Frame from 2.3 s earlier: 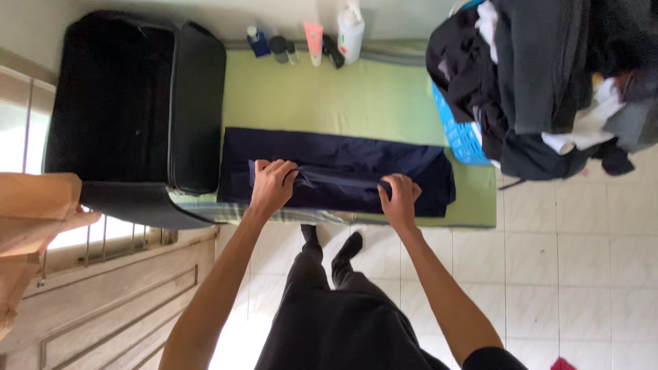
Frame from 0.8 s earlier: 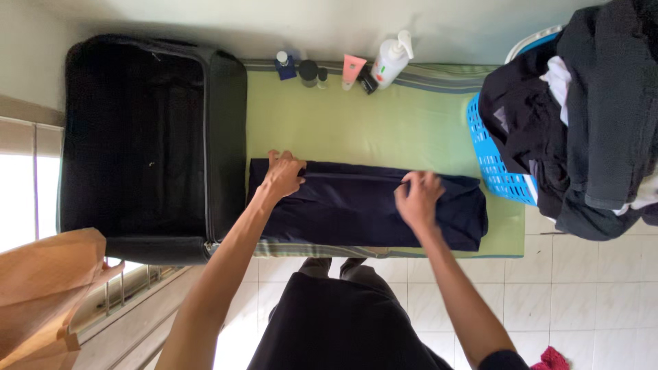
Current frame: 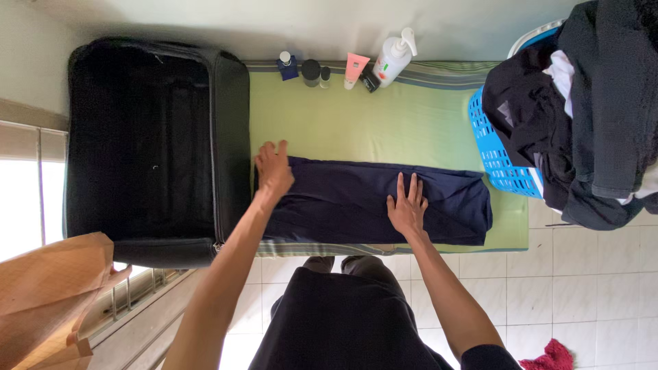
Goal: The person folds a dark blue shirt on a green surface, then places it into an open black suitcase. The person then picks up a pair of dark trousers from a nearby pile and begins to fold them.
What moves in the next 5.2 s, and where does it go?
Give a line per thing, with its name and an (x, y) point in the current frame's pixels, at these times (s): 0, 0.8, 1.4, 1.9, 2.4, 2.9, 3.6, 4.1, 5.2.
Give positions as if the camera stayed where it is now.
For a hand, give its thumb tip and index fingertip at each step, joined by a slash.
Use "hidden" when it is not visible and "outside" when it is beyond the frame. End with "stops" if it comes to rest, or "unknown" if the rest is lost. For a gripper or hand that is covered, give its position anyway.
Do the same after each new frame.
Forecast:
dark blue polo shirt: (370, 202) (371, 205) (365, 206) (365, 206) (360, 207) (369, 205) (374, 204) (379, 211) (403, 204)
left hand: (288, 168)/(284, 143) (310, 196)/(297, 173) (290, 242)/(273, 228) (282, 250)/(270, 235) (278, 251)/(257, 233) (276, 230)/(270, 231) (280, 208)/(273, 207) (304, 229)/(297, 218) (335, 214)/(330, 200)
right hand: (389, 197)/(401, 174) (388, 201)/(402, 177) (350, 221)/(345, 200) (297, 215)/(287, 203) (278, 218)/(273, 209) (306, 217)/(304, 206) (337, 219)/(331, 201) (320, 198)/(318, 185) (367, 214)/(368, 195)

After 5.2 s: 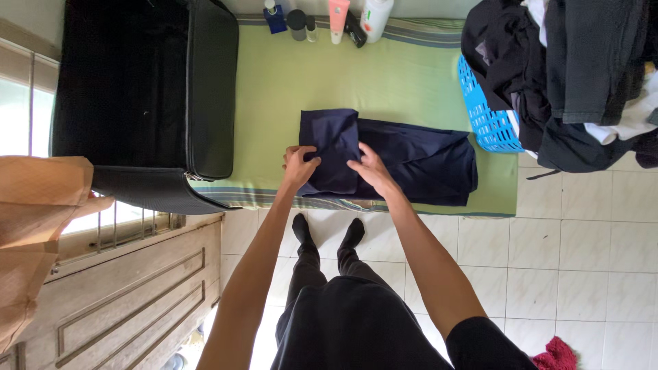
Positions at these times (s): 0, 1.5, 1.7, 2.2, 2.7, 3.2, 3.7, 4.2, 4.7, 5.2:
dark blue polo shirt: (387, 157) (390, 160) (397, 160) (403, 161) (405, 161) (400, 161) stops
left hand: (318, 163)/(314, 151) (329, 171)/(330, 150) (345, 177)/(340, 150) (343, 172)/(338, 151) (333, 178)/(322, 157) (332, 201)/(328, 195) (322, 197)/(320, 193) (318, 197)/(315, 197) (327, 192)/(318, 178) (314, 188)/(313, 177)
right hand: (349, 163)/(351, 146) (363, 166)/(366, 156) (374, 168)/(378, 156) (391, 174)/(406, 148) (377, 179)/(379, 151) (386, 185)/(396, 178) (385, 191)/(393, 182) (394, 183)/(398, 189) (388, 187)/(398, 180) (342, 194)/(350, 193)

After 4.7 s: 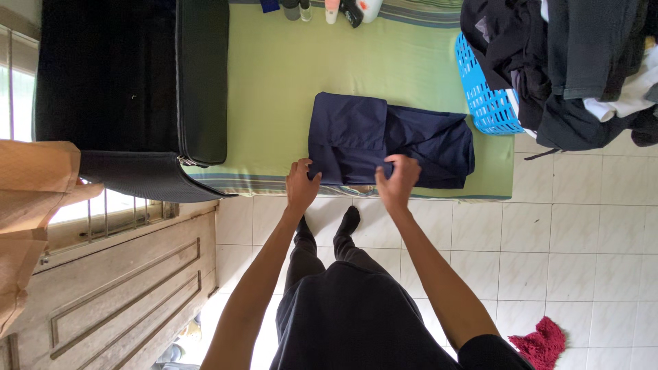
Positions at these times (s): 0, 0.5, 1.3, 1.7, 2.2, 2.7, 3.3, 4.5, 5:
left hand: (319, 175)/(309, 161) (305, 172)/(305, 161) (318, 173)/(308, 162) (324, 173)/(315, 171) (315, 171)/(309, 174) (311, 172)/(307, 172) (322, 164)/(316, 148) (316, 167)/(316, 163) (311, 169)/(314, 165)
right hand: (380, 169)/(389, 161) (334, 176)/(342, 176) (327, 174)/(335, 173) (328, 172)/(335, 171) (329, 170)/(344, 173) (332, 167)/(338, 173) (358, 149)/(360, 143) (362, 158)/(365, 161) (372, 160)/(376, 163)

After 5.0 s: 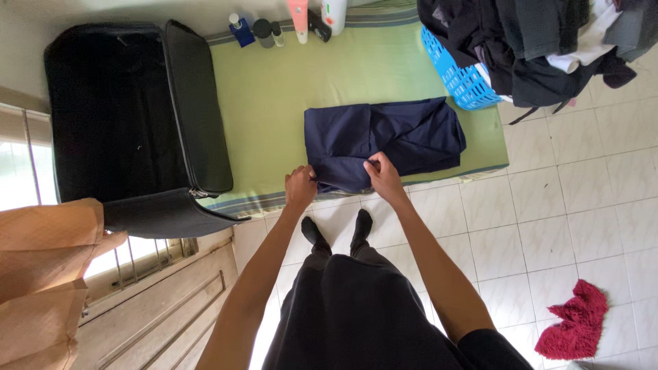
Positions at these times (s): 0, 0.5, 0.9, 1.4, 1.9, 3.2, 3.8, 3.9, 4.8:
left hand: (310, 183)/(312, 178) (321, 195)/(328, 169) (356, 180)/(359, 164) (358, 165)/(359, 163) (358, 155)/(357, 153) (340, 185)/(324, 156) stops
right hand: (365, 163)/(371, 164) (371, 177)/(376, 180) (373, 174)/(379, 172) (377, 189)/(383, 186) (380, 185)/(383, 182) (371, 163)/(379, 162) (363, 149)/(372, 148) (363, 145)/(368, 146) (371, 148)/(377, 151)

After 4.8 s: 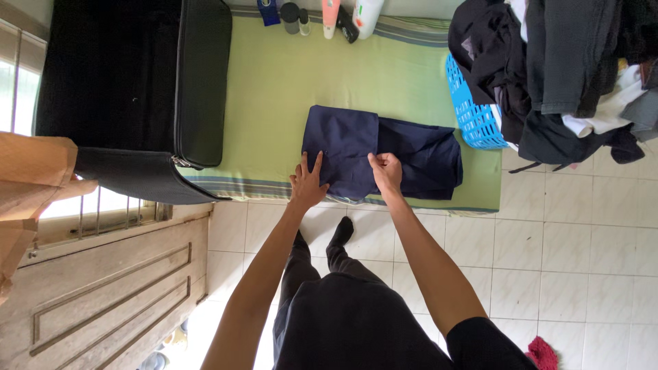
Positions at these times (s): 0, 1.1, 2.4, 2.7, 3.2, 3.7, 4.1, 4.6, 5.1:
dark blue polo shirt: (381, 155) (377, 147) (337, 133) (351, 134) (380, 137) (386, 150) (384, 151) (385, 148) (386, 144)
left hand: (328, 187)/(319, 151) (332, 154)/(327, 122) (274, 119)/(267, 108) (310, 113)/(300, 86) (405, 135)/(401, 100) (386, 142)/(397, 125) (374, 154)/(377, 127) (370, 153)/(373, 127) (361, 142)/(363, 119)
right hand: (369, 155)/(375, 159) (345, 161)/(354, 136) (317, 147)/(319, 124) (354, 129)/(347, 121) (425, 155)/(416, 147) (418, 157)/(430, 150) (404, 153)/(427, 151) (403, 153)/(421, 156) (408, 145)/(401, 146)

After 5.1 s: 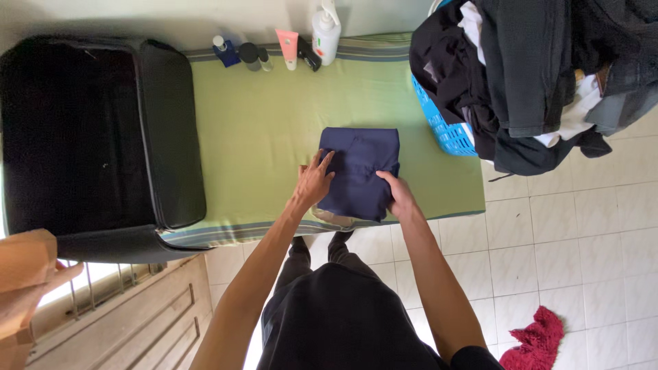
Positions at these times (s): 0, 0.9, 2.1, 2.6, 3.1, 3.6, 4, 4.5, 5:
dark blue polo shirt: (358, 173) (325, 159) (296, 157) (294, 163) (303, 170) (286, 165) (234, 140) (130, 130) (76, 123)
left hand: (332, 174)/(331, 151) (286, 166)/(282, 159) (260, 168)/(233, 154) (289, 191)/(268, 196) (286, 188)/(274, 189) (262, 175)/(260, 165) (202, 159)/(198, 143) (105, 153)/(95, 138) (61, 150)/(31, 139)
right hand: (379, 172)/(373, 170) (321, 171)/(328, 152) (326, 166)/(334, 159) (331, 149)/(340, 136) (336, 172)/(339, 149) (312, 173)/(322, 153) (266, 154)/(276, 128) (175, 141)/(174, 113) (104, 135)/(102, 109)

